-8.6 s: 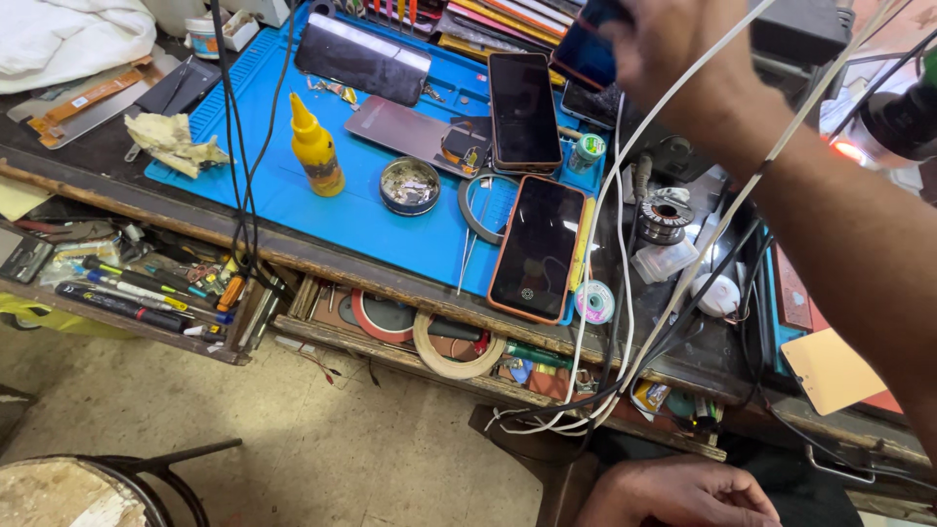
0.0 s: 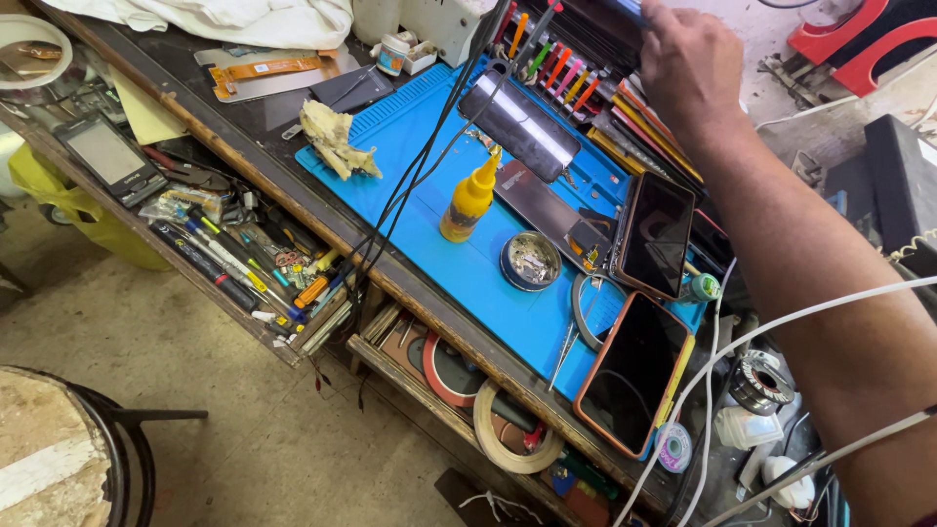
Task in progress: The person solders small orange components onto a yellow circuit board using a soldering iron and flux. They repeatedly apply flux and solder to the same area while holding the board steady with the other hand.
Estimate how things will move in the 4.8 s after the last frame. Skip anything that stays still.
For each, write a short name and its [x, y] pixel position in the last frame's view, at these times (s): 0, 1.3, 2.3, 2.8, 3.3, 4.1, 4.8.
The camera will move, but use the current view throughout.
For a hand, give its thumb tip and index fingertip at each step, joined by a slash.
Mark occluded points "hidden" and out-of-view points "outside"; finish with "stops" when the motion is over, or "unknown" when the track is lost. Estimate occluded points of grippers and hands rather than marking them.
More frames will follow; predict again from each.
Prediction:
right hand: [642, 24]/[640, 6] [736, 172]/[719, 148] outside unknown

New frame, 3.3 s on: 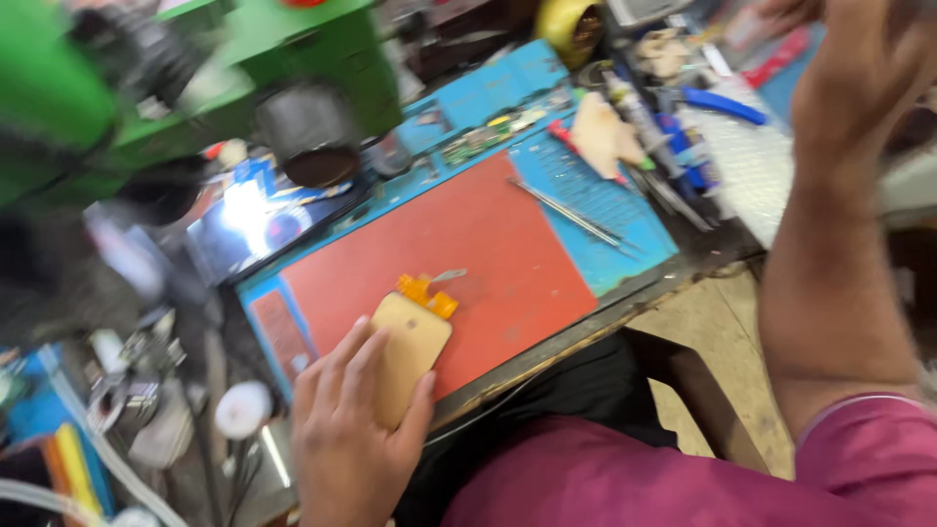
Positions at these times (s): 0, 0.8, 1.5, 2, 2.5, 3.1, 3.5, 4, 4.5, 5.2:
yellow phone display panel with orange flex cable: [403, 351] [379, 368] [364, 379] [363, 374] [361, 375] [360, 377] [358, 379] [361, 380] [370, 386] [359, 383]
black-handled soldering iron: hidden [707, 141] [600, 247] [554, 260] [552, 263] [549, 264] [547, 266] [540, 268] [770, 140] [542, 320]
white RELIFE flux syringe: [644, 124] [662, 108] [519, 265] [488, 278] [489, 280] [483, 277] [481, 276] [480, 282] [698, 118] [591, 108]
left hand: [422, 379]/[377, 334] [432, 376]/[385, 327] [433, 363]/[395, 301] [435, 361]/[401, 298] [435, 363]/[398, 301] [434, 361]/[397, 300] [432, 362]/[395, 301] [434, 364]/[397, 303] [439, 369]/[410, 304] [429, 369]/[399, 312]

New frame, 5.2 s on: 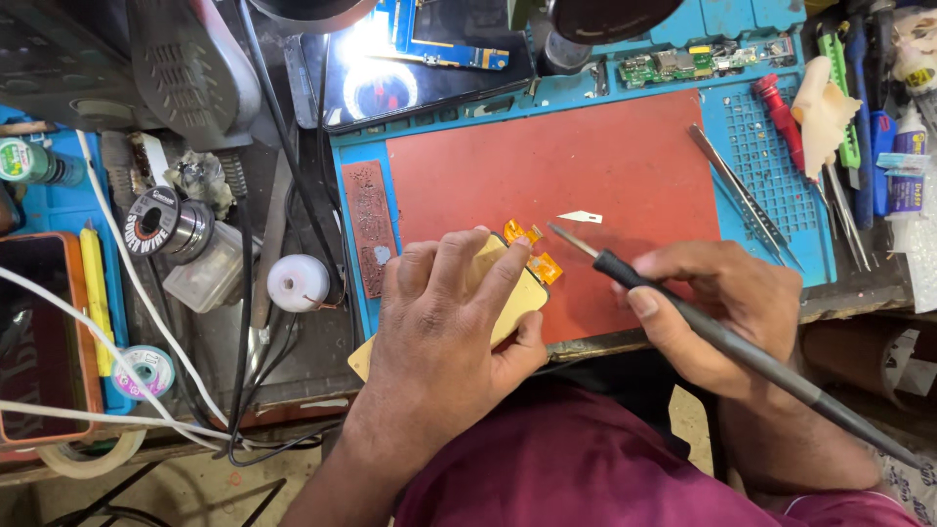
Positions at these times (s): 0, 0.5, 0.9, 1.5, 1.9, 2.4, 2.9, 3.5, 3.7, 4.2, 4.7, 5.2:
black-handled soldering iron: [681, 312] [668, 309] [669, 304] [669, 301] [666, 299] [674, 302] [666, 300] [674, 308] [673, 308] [665, 301] stops
right hand: [639, 297]/[650, 268] [603, 289]/[608, 253] [604, 285]/[610, 247] [607, 284]/[612, 249] [607, 284]/[611, 248] [611, 281]/[615, 246] [607, 289]/[609, 252] [611, 292]/[617, 256] [611, 290]/[616, 256] [602, 287]/[608, 249] stops

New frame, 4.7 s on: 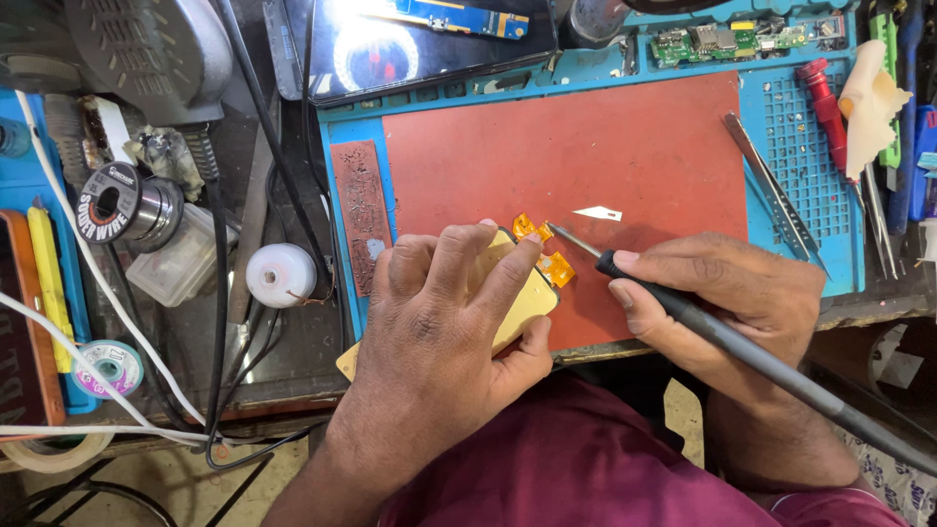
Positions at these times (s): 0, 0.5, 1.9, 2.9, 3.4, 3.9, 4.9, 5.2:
yellow phone display panel with orange flex cable: [451, 307] [452, 306] [396, 277] stops
black-handled soldering iron: [691, 316] [692, 314] [752, 277] [687, 346] [690, 345] [690, 338] stops
left hand: [537, 326]/[535, 245] [538, 326]/[536, 245] [491, 331]/[536, 252] [477, 326]/[518, 249] stops
right hand: [620, 296]/[629, 252] [622, 296]/[632, 254] [684, 257]/[687, 243] [610, 306]/[612, 277] stops

